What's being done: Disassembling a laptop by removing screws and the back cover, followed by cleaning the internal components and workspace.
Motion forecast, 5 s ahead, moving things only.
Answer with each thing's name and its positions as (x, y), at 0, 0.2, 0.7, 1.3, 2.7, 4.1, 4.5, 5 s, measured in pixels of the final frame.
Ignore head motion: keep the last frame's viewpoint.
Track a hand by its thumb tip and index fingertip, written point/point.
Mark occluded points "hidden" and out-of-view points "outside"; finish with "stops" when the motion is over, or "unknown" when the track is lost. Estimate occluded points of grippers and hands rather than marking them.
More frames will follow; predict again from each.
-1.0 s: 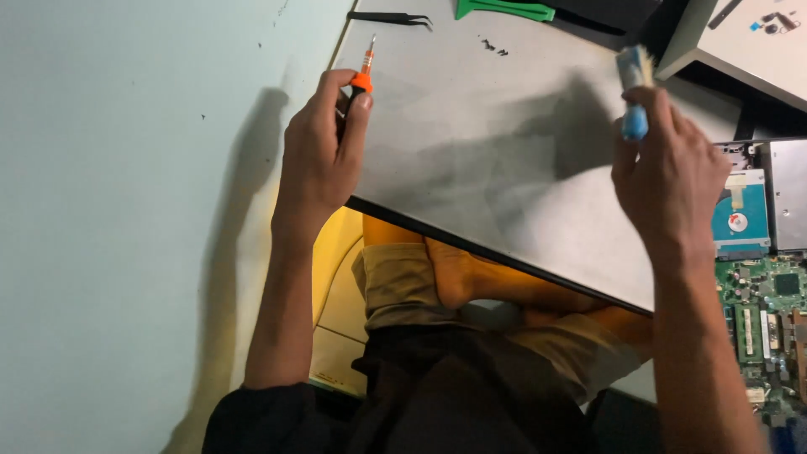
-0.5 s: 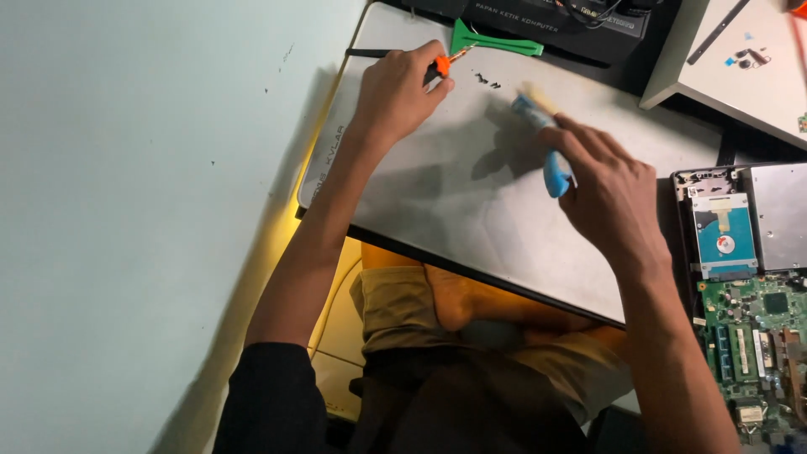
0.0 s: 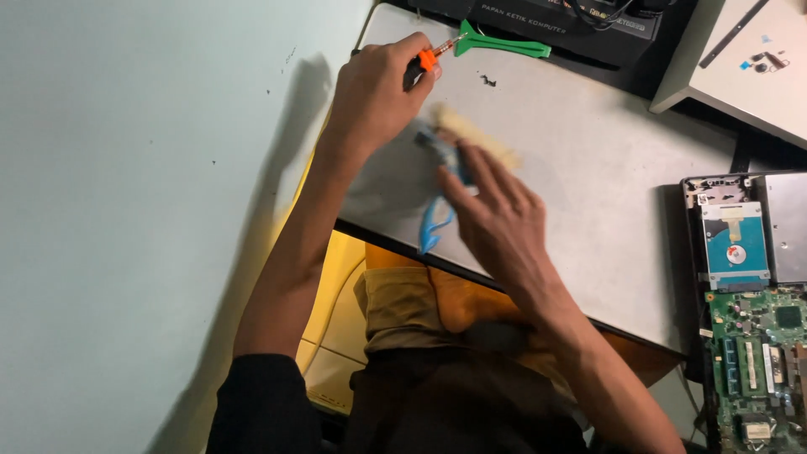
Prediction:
orange and black screwdriver: (426, 59) (373, 90) (410, 94) (401, 83) (349, 77) (332, 144) (306, 289) (355, 287)
blue-handled cleaning brush: (454, 170) (502, 149) (503, 153) (547, 143) (460, 161) (336, 264) (550, 200) (352, 133)
left hand: (434, 66)/(421, 67) (385, 91)/(377, 99) (408, 101)/(401, 100) (410, 93)/(403, 81) (385, 77)/(366, 94) (338, 152)/(354, 129) (321, 293)/(333, 260) (371, 286)/(372, 265)
right hand: (467, 180)/(440, 168) (508, 165)/(487, 153) (512, 171)/(486, 159) (549, 191)/(528, 158) (439, 188)/(442, 164) (369, 282)/(333, 271) (525, 232)/(533, 216) (349, 180)/(340, 155)

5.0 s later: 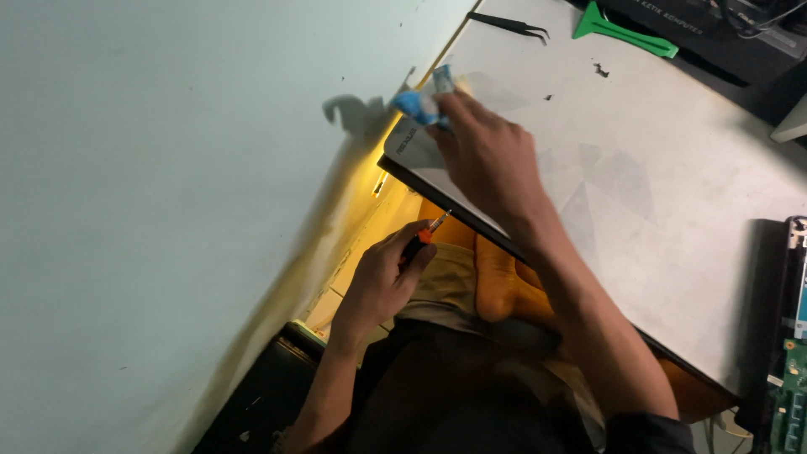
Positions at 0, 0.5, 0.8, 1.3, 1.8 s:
orange and black screwdriver: (424, 236) (441, 218) (458, 127) (505, 99) (655, 136)
blue-handled cleaning brush: (431, 101) (461, 124) (489, 137) (465, 141) (465, 141)
left hand: (432, 243)/(435, 225) (443, 228)/(455, 201) (459, 140)/(453, 106) (496, 104)/(505, 85) (720, 218)/(751, 162)
right hand: (433, 137)/(432, 110) (445, 140)/(447, 108) (499, 126)/(512, 113) (547, 201)/(533, 181) outside

